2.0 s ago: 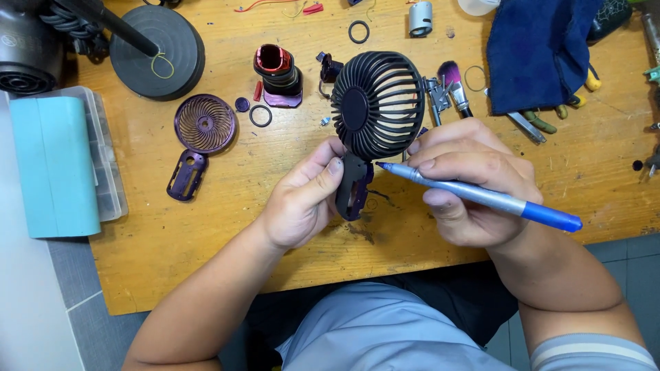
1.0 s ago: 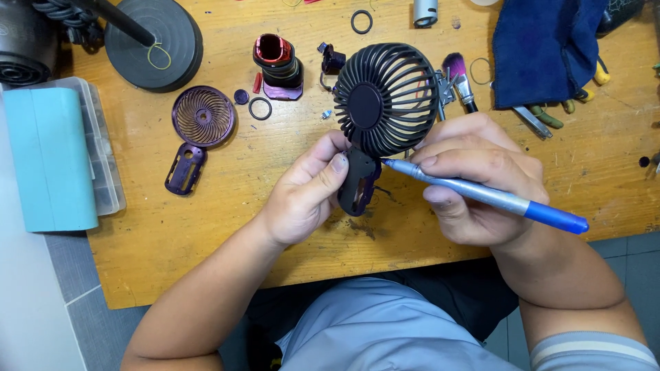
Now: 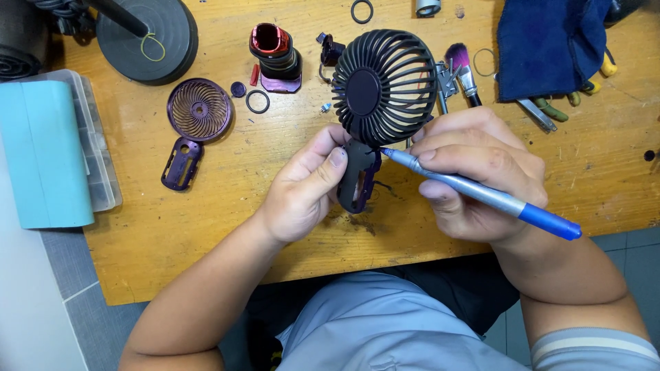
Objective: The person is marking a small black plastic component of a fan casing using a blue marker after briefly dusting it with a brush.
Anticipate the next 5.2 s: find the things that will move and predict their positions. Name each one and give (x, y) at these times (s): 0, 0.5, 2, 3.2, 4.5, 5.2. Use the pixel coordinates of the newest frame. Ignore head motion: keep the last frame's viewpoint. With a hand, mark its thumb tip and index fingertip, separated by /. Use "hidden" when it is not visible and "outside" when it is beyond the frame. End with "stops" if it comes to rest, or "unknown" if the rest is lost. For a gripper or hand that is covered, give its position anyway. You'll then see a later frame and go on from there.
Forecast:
blue and silver marker: (481, 192) (481, 194) (479, 195) (492, 184) (483, 175) (486, 178)

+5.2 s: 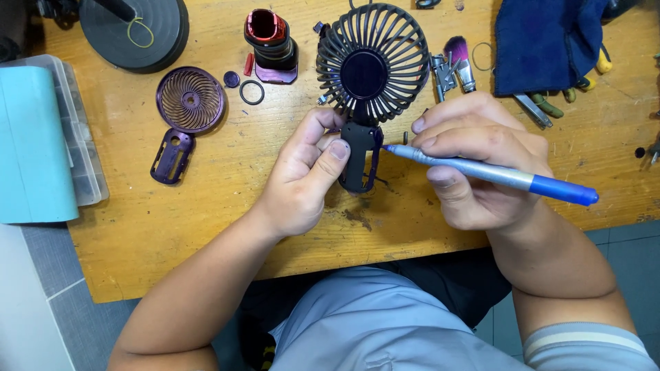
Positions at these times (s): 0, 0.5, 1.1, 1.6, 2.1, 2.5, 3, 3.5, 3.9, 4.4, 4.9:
black plastic fan casing: (363, 87) (362, 86) (360, 84) (361, 84) (370, 89) (374, 93) stops
blue and silver marker: (490, 173) (492, 178) (481, 188) (477, 189) (485, 177) (492, 169) (490, 171) stops
right hand: (434, 169)/(422, 146) (435, 177)/(424, 153) (421, 189)/(412, 166) (419, 191)/(410, 168) (424, 174)/(420, 149) (433, 163)/(429, 140) (430, 168)/(425, 144) (427, 172)/(420, 152) (434, 169)/(427, 144) stops

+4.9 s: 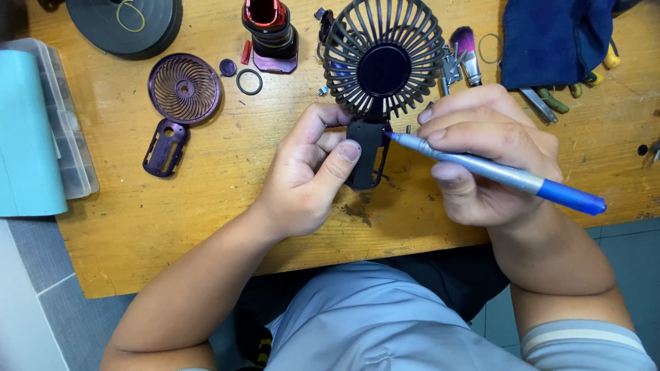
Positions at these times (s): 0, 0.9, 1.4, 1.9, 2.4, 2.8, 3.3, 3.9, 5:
blue and silver marker: (496, 171) (494, 180) (495, 171) (497, 169) (492, 172) (493, 175) (492, 175) (487, 179) (482, 179)
left hand: (355, 146)/(353, 131) (356, 148)/(356, 130) (357, 151)/(357, 131) (358, 151)/(358, 134) (359, 154)/(358, 134) (357, 152)/(356, 132) (359, 153)/(358, 133) (363, 157)/(359, 134) (366, 161)/(359, 133)
right hand: (439, 166)/(433, 140) (435, 175)/(425, 156) (437, 163)/(435, 133) (442, 163)/(436, 135) (436, 163)/(435, 137) (439, 165)/(433, 140) (436, 167)/(430, 141) (431, 172)/(428, 144) (429, 168)/(427, 138)

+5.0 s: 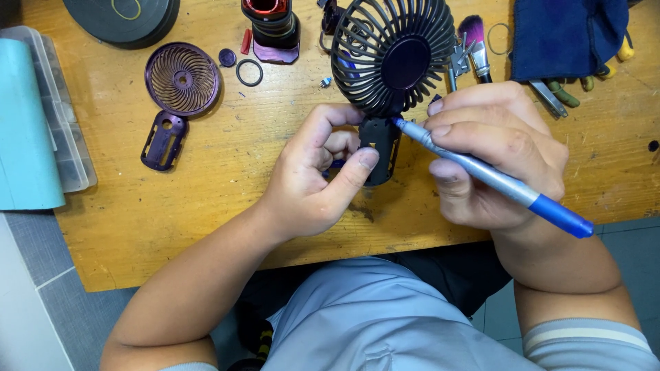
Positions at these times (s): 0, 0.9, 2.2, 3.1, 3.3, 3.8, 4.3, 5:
black plastic fan casing: (400, 77) (402, 79) (398, 82) (405, 87) (407, 87) (413, 88) (406, 82) (407, 80)
blue and silver marker: (493, 176) (491, 178) (476, 184) (482, 183) (479, 184) (489, 180) (499, 175) (495, 176)
left hand: (371, 156)/(363, 127) (376, 160)/(362, 126) (377, 162)/(361, 124) (378, 160)/(364, 130) (380, 160)/(369, 129) stops
right hand: (437, 164)/(435, 132) (435, 165)/(434, 134) (421, 173)/(421, 142) (425, 170)/(425, 140) (423, 171)/(422, 139) (427, 168)/(427, 141) (437, 166)/(439, 134) (435, 166)/(434, 136)

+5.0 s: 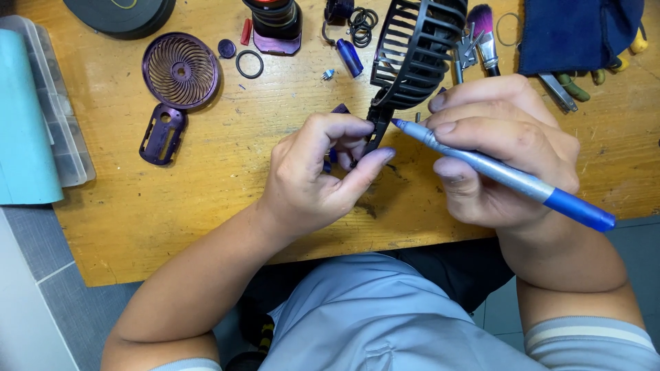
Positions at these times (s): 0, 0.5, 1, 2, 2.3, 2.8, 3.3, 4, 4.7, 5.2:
left hand: (387, 154)/(362, 128) (388, 155)/(364, 131) (386, 156)/(364, 131) (385, 155)/(366, 131) (384, 154)/(367, 131) (383, 152)/(366, 129) (383, 152)/(365, 129) (373, 151)/(359, 123) stops
right hand: (441, 162)/(439, 130) (451, 151)/(447, 121) (442, 159)/(436, 128) (440, 158)/(439, 126) (430, 166)/(430, 133) (435, 168)/(430, 136) (434, 170)/(433, 136) (435, 164)/(432, 130) (431, 168)/(426, 133) (434, 170)/(430, 135)

